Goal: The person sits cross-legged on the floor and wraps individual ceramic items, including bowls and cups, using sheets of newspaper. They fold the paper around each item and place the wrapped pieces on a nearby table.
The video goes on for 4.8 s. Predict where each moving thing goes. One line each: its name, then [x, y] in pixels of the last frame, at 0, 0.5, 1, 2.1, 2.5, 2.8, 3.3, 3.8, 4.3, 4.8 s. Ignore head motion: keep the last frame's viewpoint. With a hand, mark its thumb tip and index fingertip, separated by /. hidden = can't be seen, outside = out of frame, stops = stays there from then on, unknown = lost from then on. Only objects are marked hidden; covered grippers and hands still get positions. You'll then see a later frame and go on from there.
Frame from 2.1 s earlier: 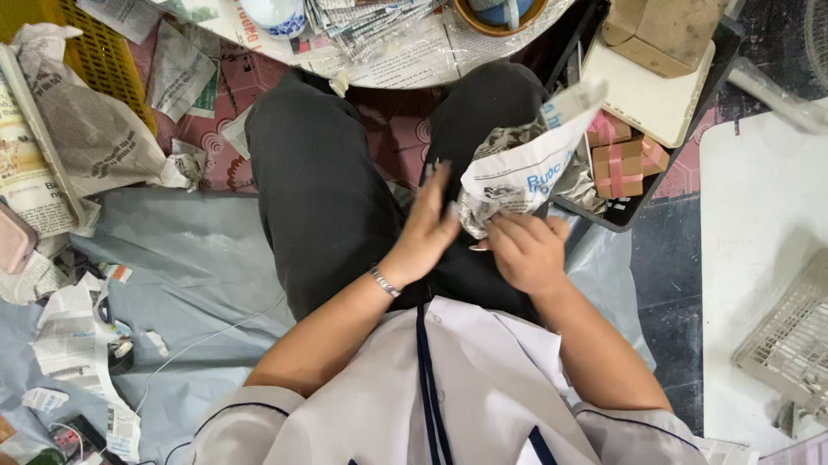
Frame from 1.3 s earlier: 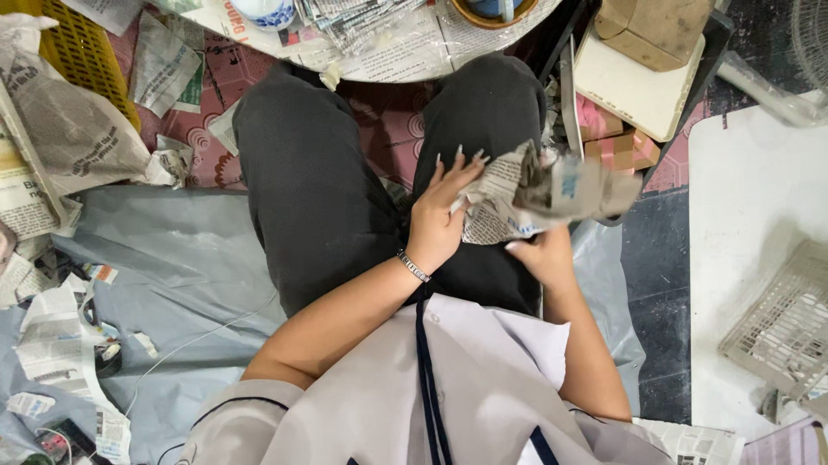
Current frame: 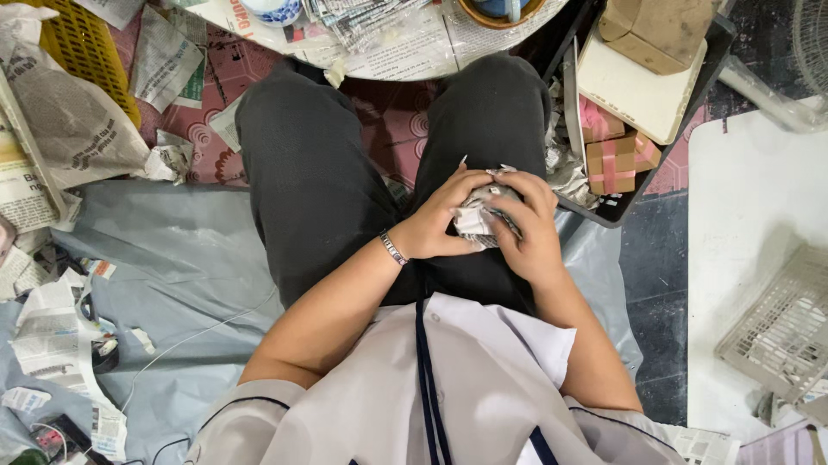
small cup wrapped in newspaper: [481, 213] [488, 211] [487, 207] [468, 218] [496, 203] [494, 204] [489, 210] stops
left hand: [482, 246]/[494, 179] [479, 187]/[501, 169] [481, 192]/[511, 175] [474, 166]/[504, 167] [489, 172]/[510, 151] [489, 183]/[514, 182] [491, 198]/[518, 166] [494, 177]/[503, 129] [496, 192]/[519, 166] [493, 185]/[520, 160]
right hand: [488, 220]/[487, 196] [492, 197]/[507, 159] [467, 246]/[484, 222] [461, 242]/[461, 218] [467, 250]/[494, 246] [467, 241]/[476, 213] [470, 233]/[476, 200] [463, 229]/[491, 212] [468, 237]/[484, 217] [472, 239]/[488, 229]

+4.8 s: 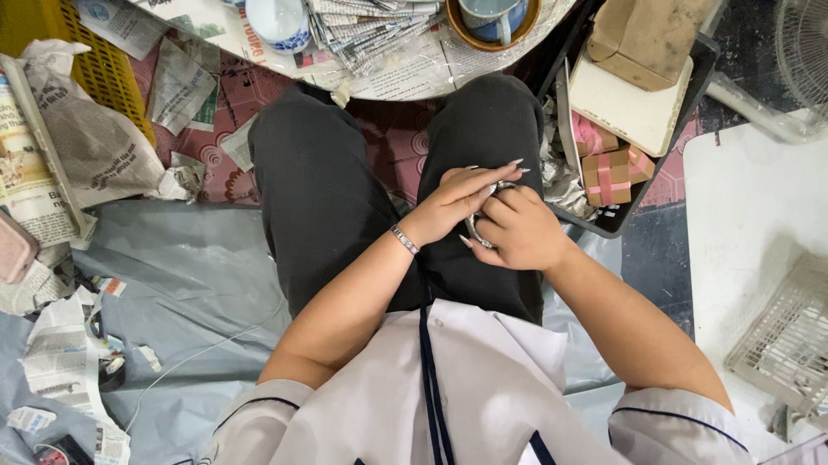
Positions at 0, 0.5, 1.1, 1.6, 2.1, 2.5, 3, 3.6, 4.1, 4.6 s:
small cup wrapped in newspaper: [486, 214] [479, 218] [477, 202] [470, 204] [458, 195] [411, 132] [406, 138] [413, 142] [402, 140] [418, 159]
left hand: [489, 190]/[515, 167] [477, 174]/[510, 178] [496, 195]/[485, 164] [452, 176]/[473, 171] [450, 165]/[468, 171] [400, 115]/[405, 131] [396, 119]/[403, 149] [391, 121]/[412, 147] [389, 118]/[391, 152] [428, 139]/[418, 153]
right hand: [472, 243]/[487, 232] [468, 240]/[468, 219] [505, 190]/[492, 190] [497, 204]/[485, 205] [510, 177]/[492, 182] [458, 106]/[442, 132] [441, 105]/[438, 132] [453, 117]/[445, 137] [429, 117]/[434, 140] [449, 138]/[451, 151]

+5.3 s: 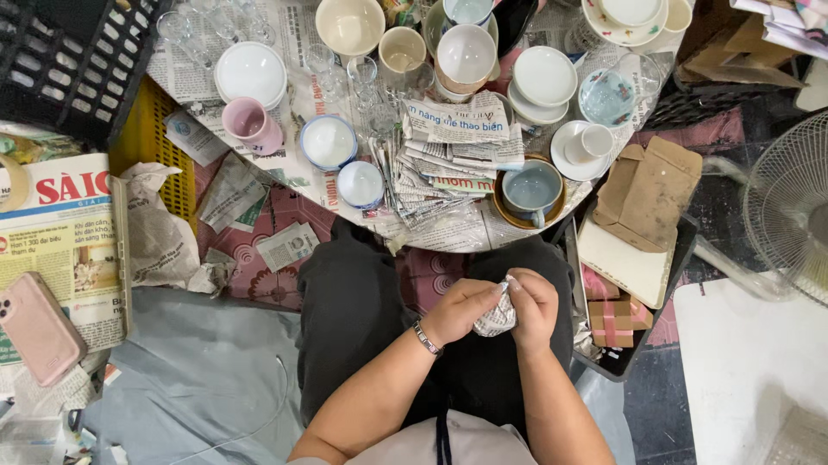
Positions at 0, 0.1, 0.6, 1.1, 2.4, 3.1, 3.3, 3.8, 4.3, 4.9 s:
small cup wrapped in newspaper: [495, 313] [497, 312] [509, 297] [512, 240] outside outside hidden hidden hidden hidden
newspaper sheet with blue headline: [455, 123] [455, 123] [455, 123] [455, 123] [455, 123] [455, 123] [455, 123] [454, 117] [456, 147] [487, 266]
left hand: [497, 290]/[501, 310] [498, 292]/[505, 306] [488, 280]/[487, 291] [489, 206]/[491, 216] [542, 246]/[539, 250] [493, 183]/[501, 178] [479, 168]/[484, 166] [429, 151]/[423, 131] [453, 183]/[451, 185] [469, 312]/[455, 310]
right hand: [512, 285]/[506, 285] [514, 282]/[508, 283] [537, 278]/[524, 286] [526, 269]/[526, 247] [568, 1]/outside [524, 137]/[538, 110] [523, 115]/[540, 84] [501, 140]/[498, 121] [498, 160]/[504, 132] [530, 280]/[514, 270]

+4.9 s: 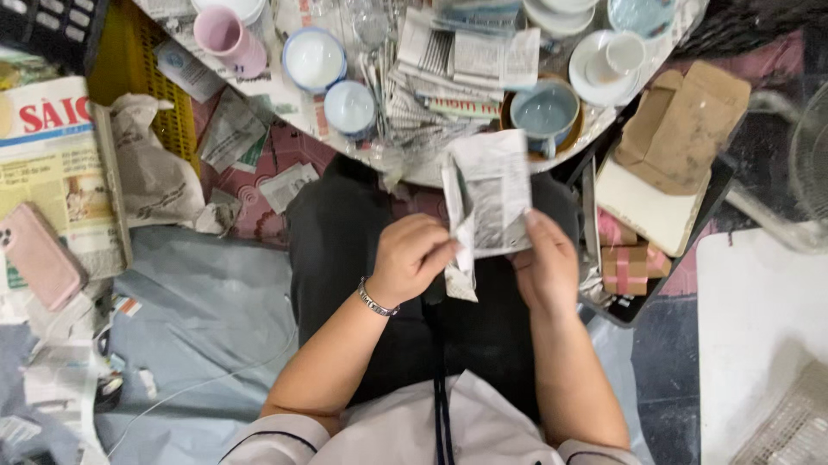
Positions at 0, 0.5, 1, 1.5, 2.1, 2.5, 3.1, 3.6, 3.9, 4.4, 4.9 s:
newspaper sheet with blue headline: [488, 200] [482, 255] [491, 278] [521, 302] [527, 285] [542, 283] [552, 300] [552, 302] [555, 302] [554, 324] [552, 311]
left hand: [462, 245]/[446, 242] [450, 281]/[434, 280] [455, 324]/[444, 318] [461, 367]/[425, 323] [517, 385]/[520, 319] [479, 306]/[466, 305] [537, 255]/[539, 243] [566, 374]/[596, 330] [572, 392]/[604, 369] [564, 379]/[594, 314] [527, 368]/[539, 300]
right hand: [535, 219]/[520, 208] [540, 271]/[574, 252] [544, 283]/[534, 275] [628, 294]/[622, 267] [618, 280]/[608, 281] [644, 261]/[629, 261] [645, 222]/[643, 229] [601, 214]/[603, 213] [576, 198]/[583, 188] [720, 411]/[697, 388] [564, 330]/[592, 296]

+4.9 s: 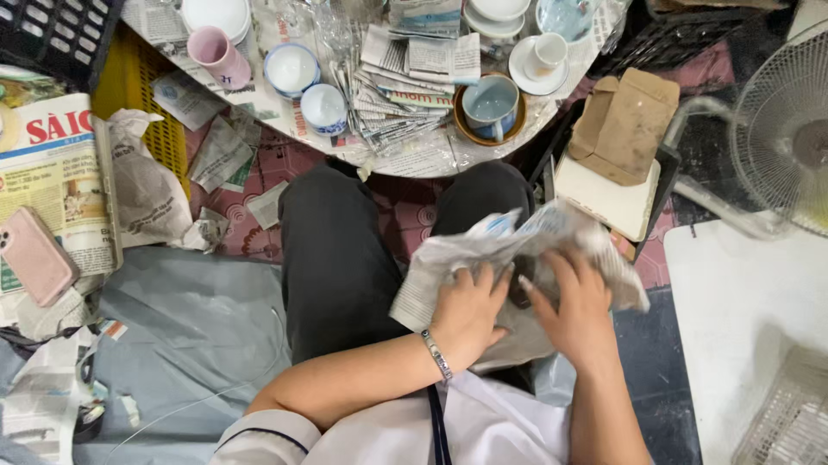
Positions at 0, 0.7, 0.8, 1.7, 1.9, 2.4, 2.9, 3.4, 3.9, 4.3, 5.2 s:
newspaper sheet with blue headline: [517, 282] [513, 271] [505, 270] [472, 269] [476, 273] [475, 276] [483, 276] [471, 267] [457, 300] [485, 249] [495, 254]
white scalloped bowl with blue rim: hidden hidden hidden outside outside outside outside outside [502, 177] [489, 254] [501, 252]
left hand: [499, 334]/[504, 269] [509, 322]/[524, 292] [504, 322]/[521, 276] outside outside outside outside/[253, 1] outside [455, 182]/[437, 218] [457, 257]/[443, 285] [470, 254]/[447, 277]
right hand: [525, 289]/[546, 256] [522, 256]/[549, 210] [522, 257]/[545, 215] [489, 288]/[530, 243] [496, 286]/[531, 242] [504, 282]/[536, 238] [504, 278]/[537, 234] [493, 285]/[531, 238] [484, 275]/[499, 238] [541, 270]/[577, 245] [617, 248]/[610, 249]

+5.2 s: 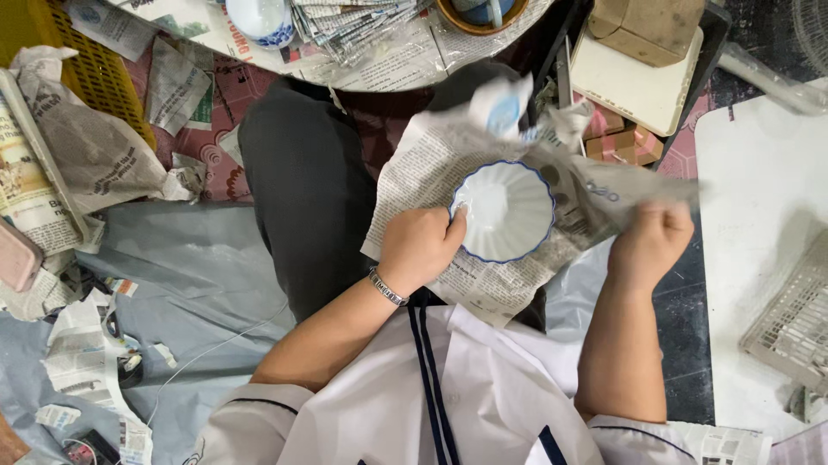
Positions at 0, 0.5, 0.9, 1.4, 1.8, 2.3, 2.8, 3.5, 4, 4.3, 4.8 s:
newspaper sheet with blue headline: [498, 207] [469, 213] [472, 219] [478, 238] [470, 231] [477, 231] [476, 236] [473, 232] [467, 203] [465, 202] [458, 196]
white scalloped bowl with blue rim: [502, 211] hidden hidden hidden hidden [509, 242] [502, 235] [502, 221] [501, 211] [495, 211] hidden
left hand: [467, 211]/[442, 239] [465, 232]/[460, 212] [432, 210]/[435, 220] [492, 223]/[473, 123] [492, 227]/[502, 197] [489, 261]/[488, 215] [479, 239]/[481, 222] [485, 272]/[500, 242] [470, 294]/[499, 276] [462, 305]/[479, 290] [504, 286]/[507, 199]
right hand: [650, 186]/[642, 188] [476, 264]/[473, 221] [488, 265]/[491, 218] [490, 261]/[483, 223] [501, 253]/[499, 239] [552, 281]/[563, 239] [523, 192]/[498, 155] [520, 178]/[527, 159] [524, 163]/[534, 148] stops

